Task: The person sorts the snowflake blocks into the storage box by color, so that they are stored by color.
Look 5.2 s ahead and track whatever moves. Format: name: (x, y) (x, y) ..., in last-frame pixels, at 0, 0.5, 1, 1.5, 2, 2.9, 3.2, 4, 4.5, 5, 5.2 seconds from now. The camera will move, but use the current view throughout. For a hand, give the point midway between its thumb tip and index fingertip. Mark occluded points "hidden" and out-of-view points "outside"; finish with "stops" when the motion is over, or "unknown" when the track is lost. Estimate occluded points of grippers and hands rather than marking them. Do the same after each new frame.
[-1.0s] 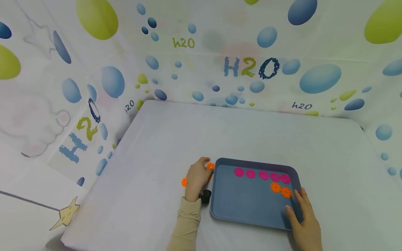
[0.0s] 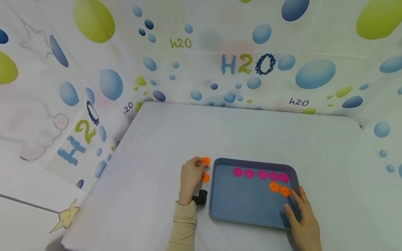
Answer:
orange snowflake block: (205, 161) (226, 160) (260, 178) (264, 181) stops
orange snowflake block: (205, 178) (205, 178) (205, 178) (205, 178) (205, 178) (205, 178) (205, 178) (204, 175) (202, 173) (200, 164) (206, 161)
left hand: (201, 163) (221, 161) (253, 180) (256, 185) (257, 183) (218, 153) (205, 162) (203, 174) (201, 176) (197, 163) (203, 160)

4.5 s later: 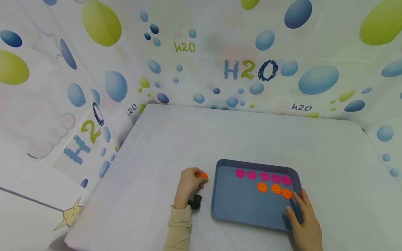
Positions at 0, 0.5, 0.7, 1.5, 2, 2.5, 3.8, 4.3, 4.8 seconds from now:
orange snowflake block: (203, 175) (201, 167) (207, 163) (243, 174) (254, 176) (251, 186) stops
left hand: (202, 179) (198, 166) (204, 162) (237, 173) (248, 180) (246, 188) (200, 167) (188, 171) (182, 174)

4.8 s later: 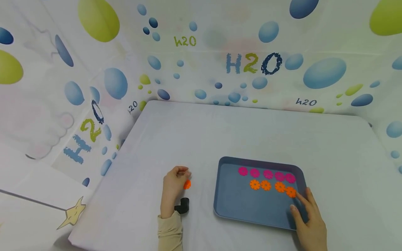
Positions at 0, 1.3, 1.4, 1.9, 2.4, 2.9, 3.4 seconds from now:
orange snowflake block: (187, 185) (195, 180) (196, 181) (201, 172) (226, 169) (244, 180) (244, 184)
left hand: (184, 172) (195, 182) (195, 183) (197, 173) (220, 170) (235, 180) (230, 181)

